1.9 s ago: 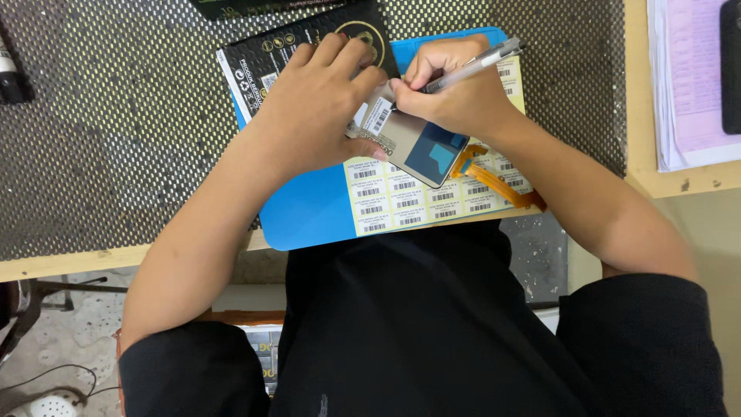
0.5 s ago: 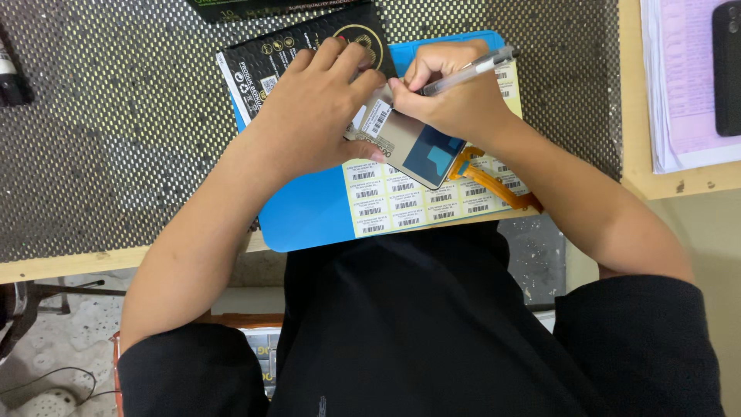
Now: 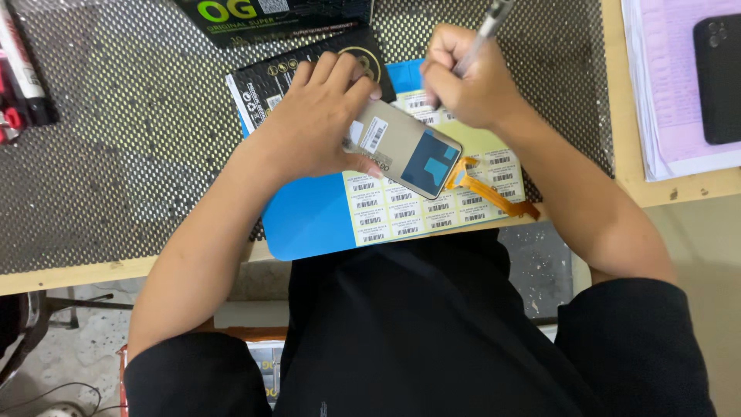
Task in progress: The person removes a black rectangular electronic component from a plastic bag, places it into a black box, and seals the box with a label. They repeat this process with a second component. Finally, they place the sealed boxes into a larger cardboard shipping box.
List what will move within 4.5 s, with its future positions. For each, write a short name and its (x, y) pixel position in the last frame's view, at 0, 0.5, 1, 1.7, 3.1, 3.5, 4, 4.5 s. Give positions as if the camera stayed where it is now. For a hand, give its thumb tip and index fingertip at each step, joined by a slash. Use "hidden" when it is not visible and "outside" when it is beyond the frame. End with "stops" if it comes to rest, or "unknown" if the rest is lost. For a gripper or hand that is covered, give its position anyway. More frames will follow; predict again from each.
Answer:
clear and black ballpoint pen: (477, 46) (411, 63) (438, 69) (481, 79) stops
phone screen with orange flex cable: (396, 144) (400, 145) (466, 65) outside hidden hidden hidden hidden
black OG packaging sleeve: (295, 79) (295, 79) (319, 75) (359, 73) (330, 61) (333, 57) outside outside
left hand: (378, 180)/(372, 93) (378, 189)/(381, 91) (364, 126)/(330, 28) (413, 115)/(360, 5) (398, 103)/outside (320, 46)/(322, 3) outside outside
right hand: (436, 70)/(451, 81) (394, 124)/(380, 99) (487, 32)/outside outside (398, 72)/(403, 14) (431, 48)/outside (317, 26)/outside (329, 15)/outside

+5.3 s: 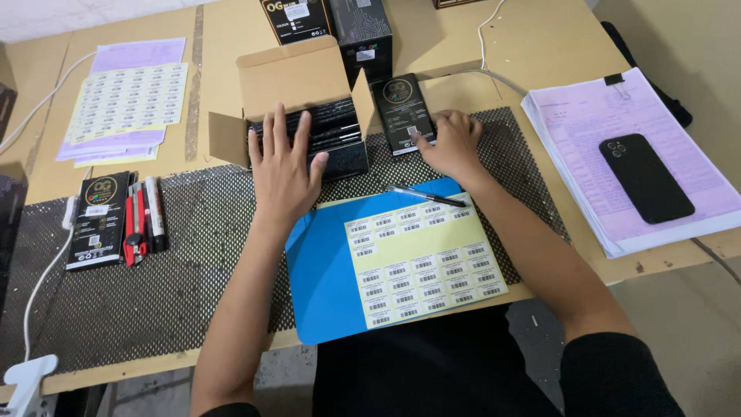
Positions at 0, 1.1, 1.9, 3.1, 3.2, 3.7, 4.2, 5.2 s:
black OG packaging sleeve: (404, 112) (422, 81) (344, 187) (324, 190) stops
phone screen with orange flex cable: hidden hidden hidden (414, 158) (404, 158) (394, 163) (367, 152) (350, 141)
left hand: (325, 150)/(306, 114) (326, 163)/(299, 117) (378, 203)/(349, 147) (373, 200)/(385, 196) (358, 194)/(373, 193) (384, 214)/(364, 183) (369, 202)/(351, 173) (345, 202)/(319, 160)
right hand: (414, 136)/(432, 119) (423, 135)/(444, 110) (405, 181)/(395, 177) (461, 117)/(457, 132) (451, 125)/(440, 141) (439, 118)/(443, 119) (382, 211)/(385, 217) (456, 170)/(463, 165)

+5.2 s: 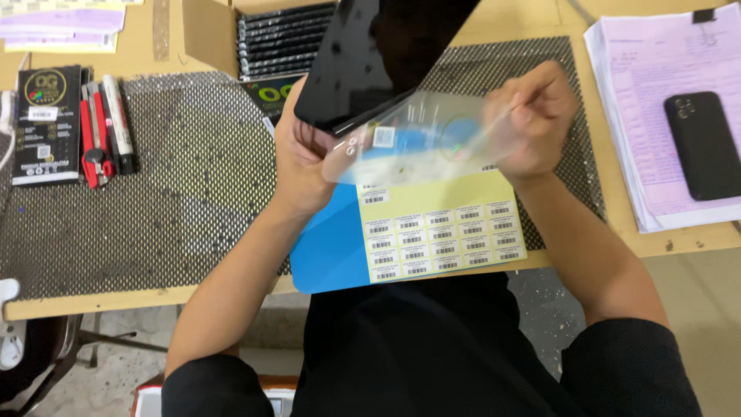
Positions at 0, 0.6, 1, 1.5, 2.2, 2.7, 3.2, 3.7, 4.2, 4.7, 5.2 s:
phone screen with orange flex cable: (382, 49) (386, 22) (372, 23) (417, 103) (414, 136) (418, 114) (404, 89) (401, 80) (407, 81) (409, 79) (407, 65)
left hand: (369, 136)/(337, 73) (361, 130)/(330, 78) (360, 126)/(323, 69) (388, 148)/(388, 87) (340, 99)/(372, 105) (350, 102)/(379, 110) (365, 116)/(369, 77) (373, 130)/(350, 59) (378, 127)/(355, 64) (372, 123)/(360, 75) (365, 113)/(360, 78)
right hand: (515, 109)/(521, 103) (471, 138)/(475, 134) (469, 134)/(469, 133) (517, 52)/(513, 60) (509, 80)/(508, 97) (508, 61)/(524, 80) (519, 71)/(516, 71) (537, 59)/(538, 57) (549, 58)/(547, 53) (556, 22)/(552, 41) (390, 168)/(373, 141)

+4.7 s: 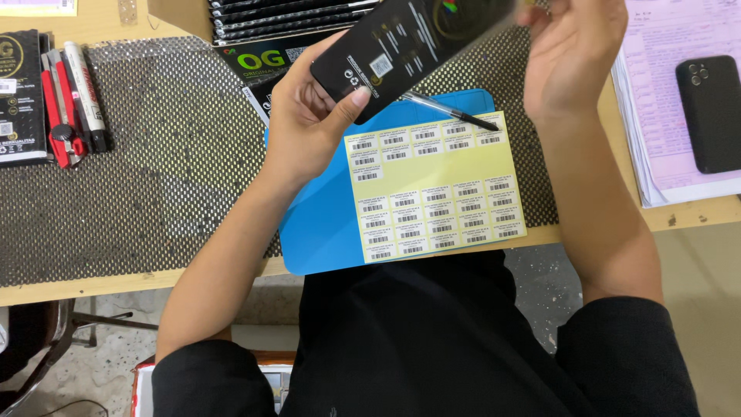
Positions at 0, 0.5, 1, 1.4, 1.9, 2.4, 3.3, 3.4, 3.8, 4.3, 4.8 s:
phone screen with orange flex cable: (405, 41) (403, 23) (409, 29) (412, 34) (418, 33) (440, 58) (396, 135) (392, 143) (394, 140) (414, 54) (363, 36)
left hand: (364, 91)/(350, 35) (357, 80)/(351, 39) (362, 88)/(354, 46) (365, 91)/(361, 51) (365, 92)/(359, 50) (399, 124)/(380, 102) (393, 111)/(386, 80) (389, 108)/(389, 106) (346, 88)/(387, 105) (407, 124)/(396, 68) (337, 95)/(350, 51)
right hand: outside (385, 143)/(366, 113) (403, 104)/(389, 74) (453, 52)/outside (506, 13)/outside (448, 57)/(435, 43) (403, 135)/(389, 126) (399, 144)/(387, 137) (398, 138)/(396, 141) (441, 90)/(403, 59) (401, 121)/(392, 112)

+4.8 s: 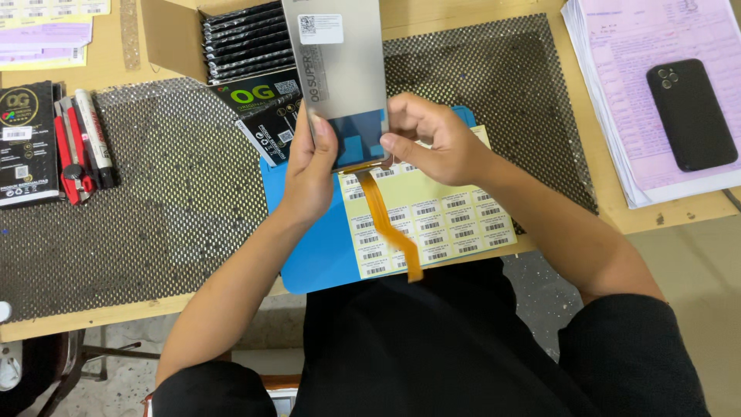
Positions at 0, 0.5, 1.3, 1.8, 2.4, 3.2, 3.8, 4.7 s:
phone screen with orange flex cable: (342, 67) (384, 48) (380, 63) (394, 56) (428, 46) (463, 53) (420, 66) (392, 73)
left hand: (321, 121)/(331, 80) (384, 150)/(396, 143) (381, 151)/(380, 179) (384, 147)/(393, 144) (415, 178)/(401, 123) (415, 186)/(406, 150) (416, 198)/(421, 189) (397, 156)/(409, 153)
right hand: (383, 141)/(375, 132) (417, 115)/(411, 96) (415, 121)/(412, 101) (422, 107)/(420, 92) (466, 41)/(457, 54) (490, 33)/(510, 29) (458, 55)/(453, 67) (422, 87)/(407, 77)

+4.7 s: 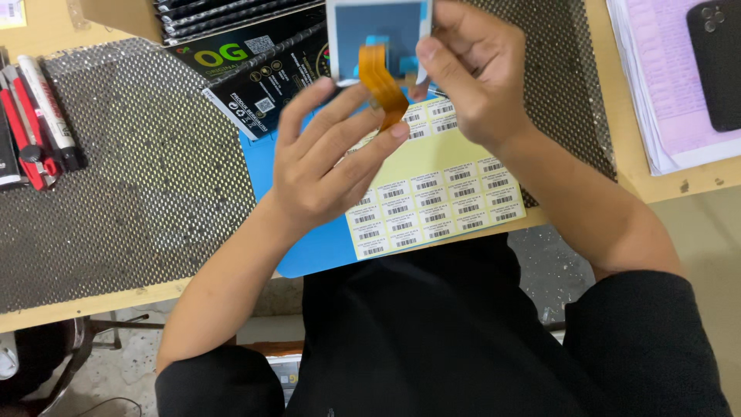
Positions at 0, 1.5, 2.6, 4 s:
phone screen with orange flex cable: (380, 23) (367, 10) (305, 38) (298, 54)
left hand: (389, 129)/(402, 126) (387, 144)/(385, 110) (262, 69)/(290, 43) (267, 75)/(294, 61)
right hand: (418, 41)/(399, 28) (409, 89)/(407, 73) (383, 112)/(367, 100) (354, 164)/(353, 157)

